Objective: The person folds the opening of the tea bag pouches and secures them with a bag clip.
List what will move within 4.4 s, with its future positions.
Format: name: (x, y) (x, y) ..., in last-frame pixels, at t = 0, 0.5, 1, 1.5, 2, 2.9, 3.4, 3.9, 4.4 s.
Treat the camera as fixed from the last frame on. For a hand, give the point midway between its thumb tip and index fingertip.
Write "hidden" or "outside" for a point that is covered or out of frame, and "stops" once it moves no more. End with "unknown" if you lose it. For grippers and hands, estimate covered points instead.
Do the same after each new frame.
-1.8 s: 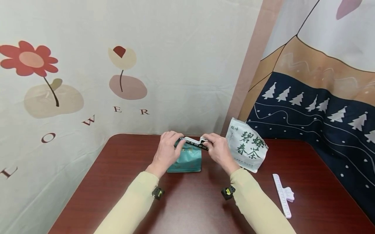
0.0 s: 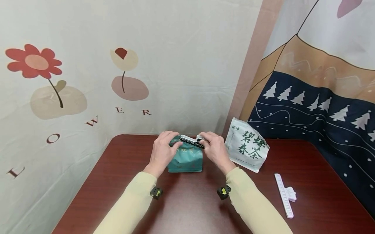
left hand: (177, 139) (174, 139) (175, 139) (174, 139) (173, 139) (174, 139) (174, 138) (177, 137) (184, 137)

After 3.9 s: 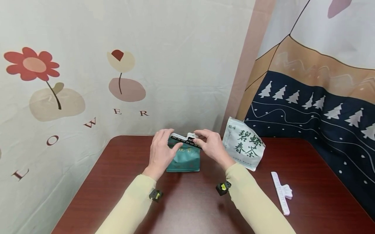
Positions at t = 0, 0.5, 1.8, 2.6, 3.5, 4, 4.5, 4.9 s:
left hand: (174, 137) (181, 136) (198, 138) (207, 138) (221, 136) (227, 135) (234, 132) (239, 129)
right hand: (188, 137) (195, 138) (216, 143) (232, 143) (256, 135) (259, 135) (258, 136) (257, 138)

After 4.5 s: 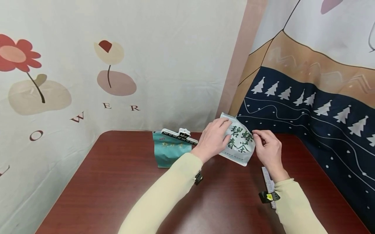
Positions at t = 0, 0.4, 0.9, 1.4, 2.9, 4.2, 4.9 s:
left hand: (226, 128) (231, 126) (235, 126) (234, 127) (235, 129) (234, 128) (232, 126)
right hand: (250, 133) (249, 134) (248, 136) (245, 137) (243, 139) (246, 142) (246, 142)

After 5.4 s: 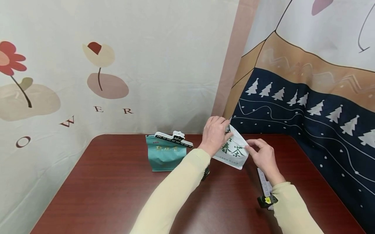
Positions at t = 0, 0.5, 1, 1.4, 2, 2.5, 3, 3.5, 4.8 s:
right hand: (242, 145) (245, 148) (249, 154) (252, 160) (258, 167) (263, 172) (265, 176) (267, 181) (266, 183)

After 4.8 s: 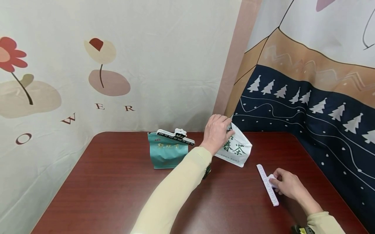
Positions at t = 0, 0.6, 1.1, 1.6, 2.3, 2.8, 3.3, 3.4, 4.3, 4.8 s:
pale lilac bag clip: (269, 184) (271, 177) (272, 168) (270, 160) (267, 156) (266, 155) stops
right hand: (268, 181) (269, 173) (271, 163) (270, 155) (267, 151) (265, 148) (265, 149) stops

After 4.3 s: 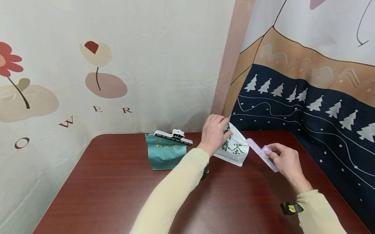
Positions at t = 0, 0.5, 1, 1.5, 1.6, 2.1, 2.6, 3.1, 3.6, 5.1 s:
pale lilac bag clip: (263, 155) (262, 154) (260, 153) (258, 151) (257, 151) (256, 150) (255, 149) (255, 149) (253, 147) (248, 143)
right hand: (262, 150) (260, 149) (259, 148) (257, 146) (257, 146) (256, 145) (255, 146) (255, 145) (253, 143) (249, 139)

